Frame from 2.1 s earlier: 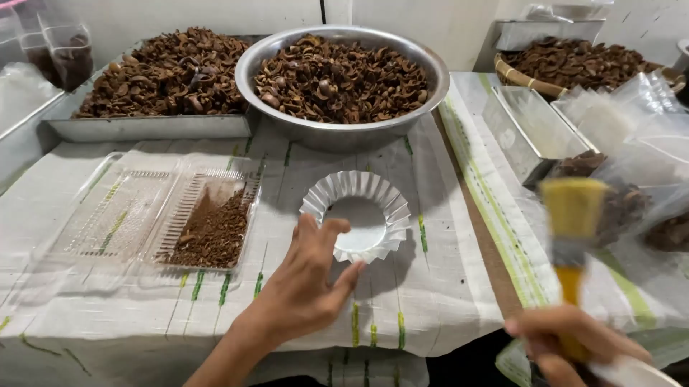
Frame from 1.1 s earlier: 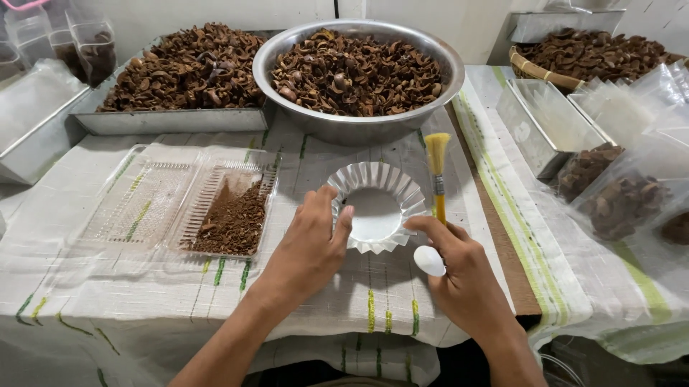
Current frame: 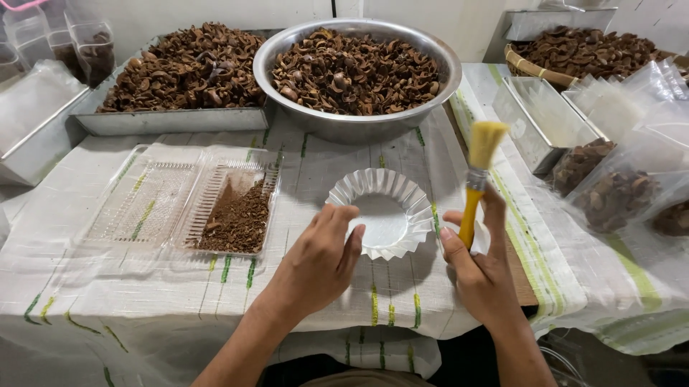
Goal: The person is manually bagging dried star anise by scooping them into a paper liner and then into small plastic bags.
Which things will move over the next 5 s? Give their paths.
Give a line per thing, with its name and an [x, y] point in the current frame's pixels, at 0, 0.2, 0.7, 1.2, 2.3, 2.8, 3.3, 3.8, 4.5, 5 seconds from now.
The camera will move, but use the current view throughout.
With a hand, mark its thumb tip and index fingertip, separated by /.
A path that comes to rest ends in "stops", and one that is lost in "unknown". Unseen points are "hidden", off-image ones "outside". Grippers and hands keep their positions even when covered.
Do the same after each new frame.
yellow-handled paintbrush: [476, 181] [436, 208] [309, 227] [333, 200] [306, 198] [310, 201] [311, 199] [315, 194] [306, 190] [304, 193]
white plastic spoon: [478, 239] [477, 273] [335, 299] [397, 215] [381, 72] [373, 81] [367, 89] [361, 96] [365, 94] [384, 97]
left hand: [361, 234]/[361, 222] [370, 249]/[368, 247] [337, 240]/[367, 230] [343, 218]/[353, 218] [315, 217]/[321, 228] [315, 224]/[323, 230] [317, 220]/[322, 227] [319, 216]/[325, 223] [314, 207]/[321, 214] [312, 211]/[316, 211]
right hand: [445, 236]/[472, 184] [432, 247]/[421, 218] [349, 282]/[330, 214] [400, 228]/[412, 226] [392, 67]/[398, 83] [365, 99]/[368, 109] [358, 93]/[358, 96] [356, 85]/[351, 99] [369, 85]/[357, 99] [352, 142]/[367, 163]

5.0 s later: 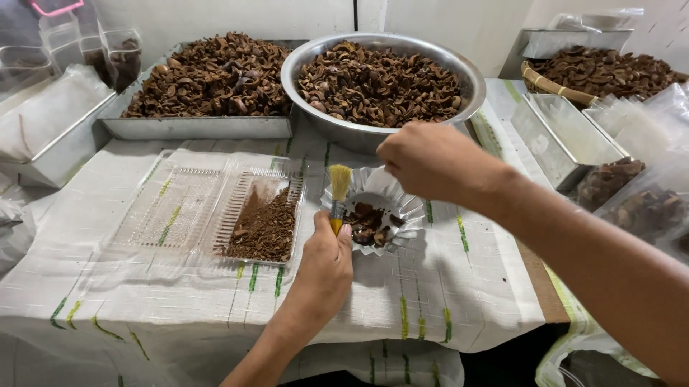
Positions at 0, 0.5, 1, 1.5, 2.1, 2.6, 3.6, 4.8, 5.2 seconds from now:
white plastic spoon: [417, 115] [430, 117] [408, 122] [389, 126] [385, 112] [394, 105] [421, 113] hidden [375, 112]
right hand: [388, 160]/[402, 181] [446, 104]/[443, 113] [390, 119]/[390, 126] [380, 117]/[368, 117] [390, 106]/[381, 115] [397, 95]/[387, 109] [430, 102]/[439, 110] [374, 108]/[373, 117] [372, 104]/[376, 105]

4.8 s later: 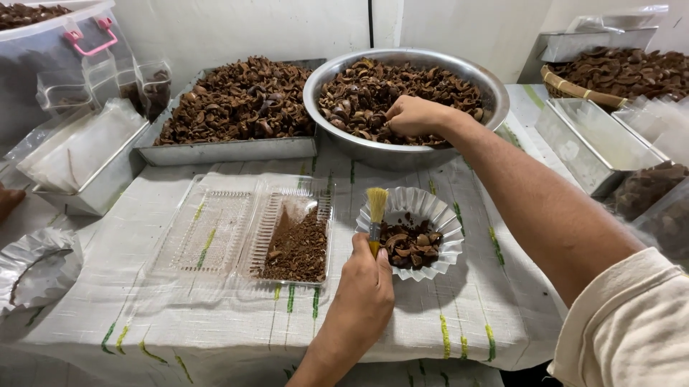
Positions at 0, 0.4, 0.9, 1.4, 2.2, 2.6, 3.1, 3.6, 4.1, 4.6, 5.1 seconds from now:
white plastic spoon: hidden [402, 129] [398, 120] [429, 138] [450, 113] [438, 121] [424, 130] [411, 138] [399, 125] [415, 129] [419, 201]
left hand: [384, 250]/[386, 249] [383, 249]/[383, 244] [380, 251]/[384, 246] [382, 249]/[384, 242] [377, 247]/[376, 239] [374, 253]/[375, 242] [374, 252]/[377, 247] [375, 252]/[376, 247] [374, 254]/[374, 243] stops
right hand: [401, 125]/[401, 133] [398, 121]/[403, 123] [410, 113]/[413, 118] [430, 126]/[420, 145] [462, 103]/[465, 115] [415, 141]/[412, 144] [417, 134]/[409, 149] [411, 127]/[402, 143] [424, 117]/[417, 122] [431, 120]/[425, 138] [451, 186]/[454, 204]

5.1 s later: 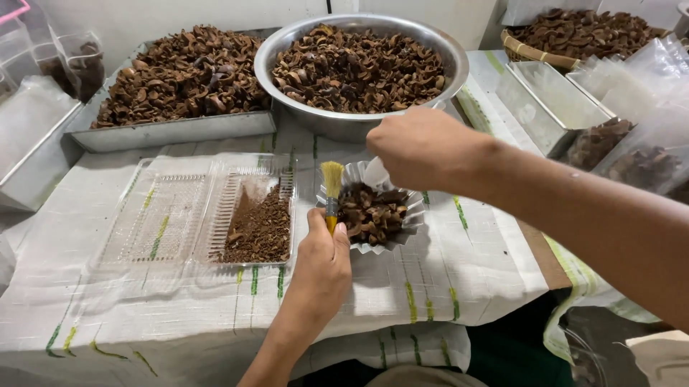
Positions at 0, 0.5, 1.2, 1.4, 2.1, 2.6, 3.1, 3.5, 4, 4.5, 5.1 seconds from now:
white plastic spoon: [378, 170] [407, 89] hidden hidden hidden [357, 101] [348, 97] [342, 93] [358, 76] [382, 171] [408, 79]
right hand: [409, 152]/[413, 170] [417, 77]/[422, 85] [365, 104]/[365, 106] [357, 103]/[362, 114] [357, 100]/[357, 110] [347, 97]/[352, 106] [338, 91]/[346, 100] [336, 86]/[333, 74] [363, 67]/[343, 71] [407, 153]/[407, 170] [432, 70]/[433, 85]

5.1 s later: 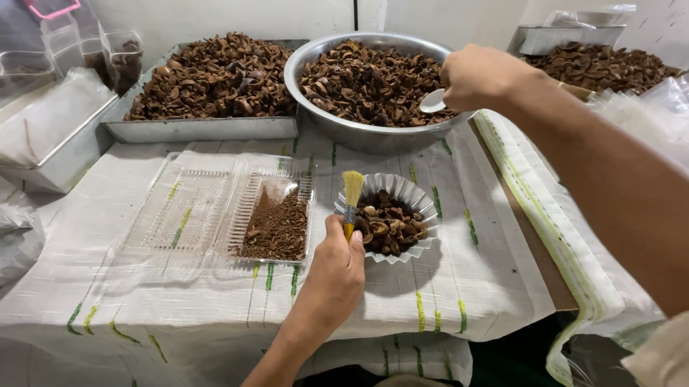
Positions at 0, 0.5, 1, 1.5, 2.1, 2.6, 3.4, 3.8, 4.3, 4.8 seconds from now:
yellow-handled paintbrush: [350, 214] [349, 213] [349, 214] [347, 212] [350, 213] [352, 215] [354, 214] [354, 216] [366, 219] [389, 213]
white plastic spoon: [436, 100] [407, 109] [383, 117] [388, 99] [412, 185] [392, 209] [406, 223] [417, 219] [438, 193] [481, 213]
left hand: [359, 232]/[358, 224] [357, 233]/[360, 231] [357, 234]/[356, 224] [354, 232]/[356, 223] [358, 229]/[361, 229] [360, 233]/[358, 225] [364, 233]/[356, 221] [365, 237]/[358, 227] [375, 237]/[372, 234] [393, 231]/[395, 238]
right hand: [460, 94]/[460, 108] [394, 117]/[388, 131] [375, 113]/[369, 113] [392, 96]/[394, 107] [418, 176]/[430, 193] [401, 203]/[425, 212] [418, 221]/[427, 233] [436, 221]/[442, 249] [455, 203]/[457, 220] [489, 235]/[478, 230]

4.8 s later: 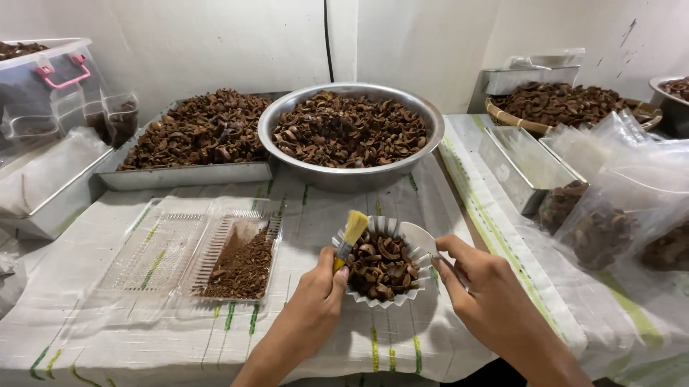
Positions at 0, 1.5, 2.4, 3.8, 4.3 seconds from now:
yellow-handled paintbrush: [343, 249] [333, 272] [323, 257] stops
white plastic spoon: [428, 247] [359, 152] [363, 141] [370, 262] [397, 254]
left hand: [345, 267]/[351, 274] [334, 284]/[335, 280] [329, 274]/[336, 273] [327, 270]/[328, 264] [328, 270]/[331, 264]
right hand: [437, 269]/[428, 263] [357, 147]/[361, 144] [354, 132]/[350, 140] [417, 276]/[381, 271] [420, 289]/[406, 253]

